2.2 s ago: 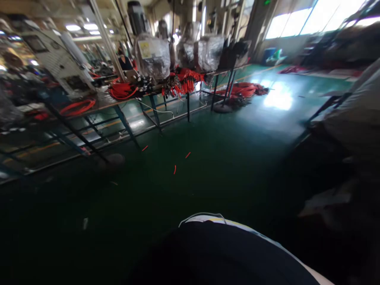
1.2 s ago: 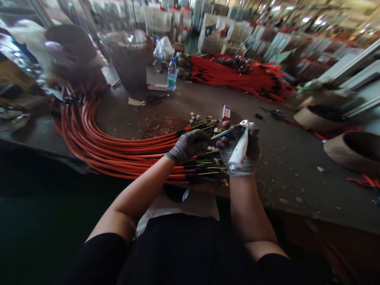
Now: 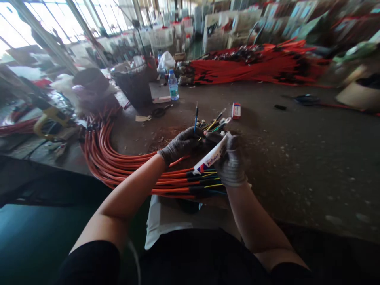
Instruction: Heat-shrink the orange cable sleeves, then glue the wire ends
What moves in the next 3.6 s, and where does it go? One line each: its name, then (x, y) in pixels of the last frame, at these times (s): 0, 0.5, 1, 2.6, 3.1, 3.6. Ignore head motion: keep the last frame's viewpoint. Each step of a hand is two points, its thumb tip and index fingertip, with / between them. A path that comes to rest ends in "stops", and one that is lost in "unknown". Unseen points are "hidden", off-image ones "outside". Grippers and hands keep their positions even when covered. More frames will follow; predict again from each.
white glue tube: hidden hidden (198, 155) (183, 140) (189, 173) (218, 177)
orange cable with ring terminals: (173, 164) (162, 164) (148, 182) (138, 176) (164, 176) (167, 166)
left hand: (206, 140)/(206, 137) (192, 132)/(194, 133) (149, 168)/(172, 152) (146, 135)/(143, 136) (223, 221)/(221, 207) (162, 164)/(164, 159)

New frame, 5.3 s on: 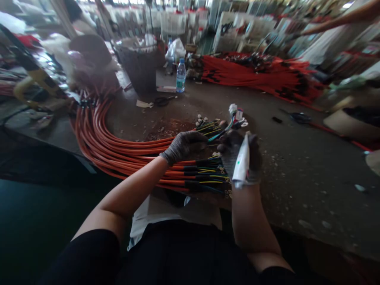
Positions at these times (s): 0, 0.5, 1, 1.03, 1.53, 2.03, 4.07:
white glue tube: (242, 161) (216, 162) (226, 146) (223, 146) (199, 155) (200, 141) (222, 155)
orange cable with ring terminals: (166, 158) (173, 157) (160, 165) (159, 166) (152, 174) (146, 166) (163, 158)
left hand: (208, 146)/(207, 144) (203, 145)/(203, 141) (202, 140)/(199, 136) (199, 145)/(197, 141) (157, 160)/(183, 145) (186, 162)/(177, 128) (147, 156)/(147, 157)
right hand: (249, 134)/(226, 133) (234, 145)/(216, 146) (242, 135)/(223, 138) (242, 135)/(225, 138) (208, 138)/(197, 146) (211, 130)/(197, 133) (239, 137)/(219, 127)

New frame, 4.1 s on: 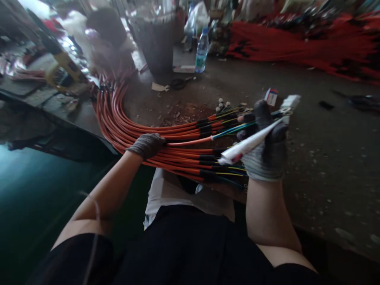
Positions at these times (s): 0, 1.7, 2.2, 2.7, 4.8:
white glue tube: (249, 144) (274, 155) (254, 146) hidden (223, 155)
orange cable with ring terminals: hidden (190, 141) (182, 145) (179, 148) (167, 153)
left hand: (162, 141)/(162, 142) (242, 136)/(236, 136) (226, 137)/(224, 129) (242, 125)/(244, 123) (214, 214)/(218, 205)
right hand: (279, 123)/(250, 109) (322, 123)/(275, 123) (299, 132)/(269, 120) unknown

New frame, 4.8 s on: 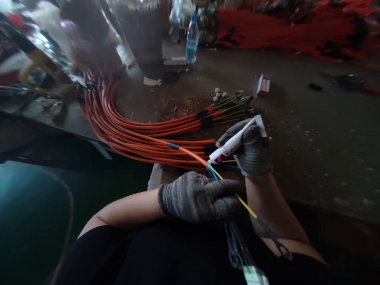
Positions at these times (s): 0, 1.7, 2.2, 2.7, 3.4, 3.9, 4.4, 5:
white glue tube: (233, 142) (258, 130) (233, 133) (275, 141) (275, 133) (250, 143) (248, 139) (238, 133)
orange cable with ring terminals: hidden hidden (184, 140) (191, 141) (187, 136) (183, 138) (168, 148) (164, 145)
left hand: (235, 202)/(235, 192) (216, 127)/(213, 120) (218, 127)/(214, 123) unknown
right hand: (249, 123)/(230, 132) (286, 116)/(261, 112) (247, 115)/(231, 115) (312, 119)/(277, 115) (322, 107)/(283, 104) (283, 123)/(267, 116) (269, 124)/(248, 127) (257, 116)/(237, 125)

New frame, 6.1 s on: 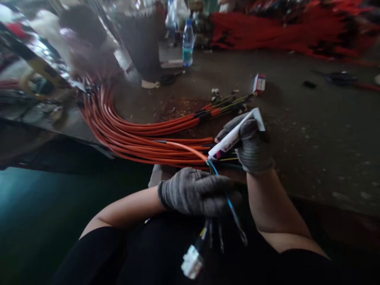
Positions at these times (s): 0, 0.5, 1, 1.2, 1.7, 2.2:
white glue tube: (233, 137) (224, 144) (260, 116) (300, 120) (321, 149) (280, 112)
orange cable with ring terminals: (173, 144) (176, 145) (177, 140) (183, 136) hidden hidden
orange cable with ring terminals: hidden hidden hidden hidden (176, 128) (187, 139)
left hand: (224, 193)/(232, 188) (233, 209)/(231, 200) (160, 140)/(164, 139) (173, 141)/(175, 140) (211, 124)/(210, 122) (219, 128)/(215, 131)
right hand: (243, 119)/(226, 129) (228, 132)/(217, 137) (311, 83)/(268, 81) (339, 88)/(311, 71) (335, 133)/(313, 120) (306, 93)/(266, 94)

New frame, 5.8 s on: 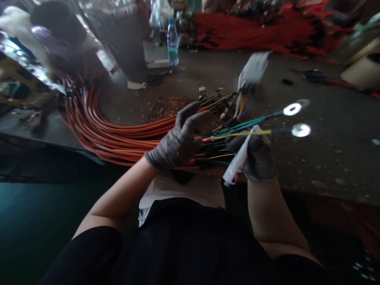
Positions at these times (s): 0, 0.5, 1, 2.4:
white glue tube: (240, 158) (273, 137) (247, 130) (259, 130)
orange cable with ring terminals: hidden hidden (168, 120) (177, 139)
left hand: (198, 149)/(206, 135) (215, 143)/(213, 132) (201, 106)/(199, 103) (236, 113)/(232, 101)
right hand: (255, 127)/(230, 138) (298, 117)/(272, 103) (275, 119)/(250, 115) (289, 112)/(252, 110)

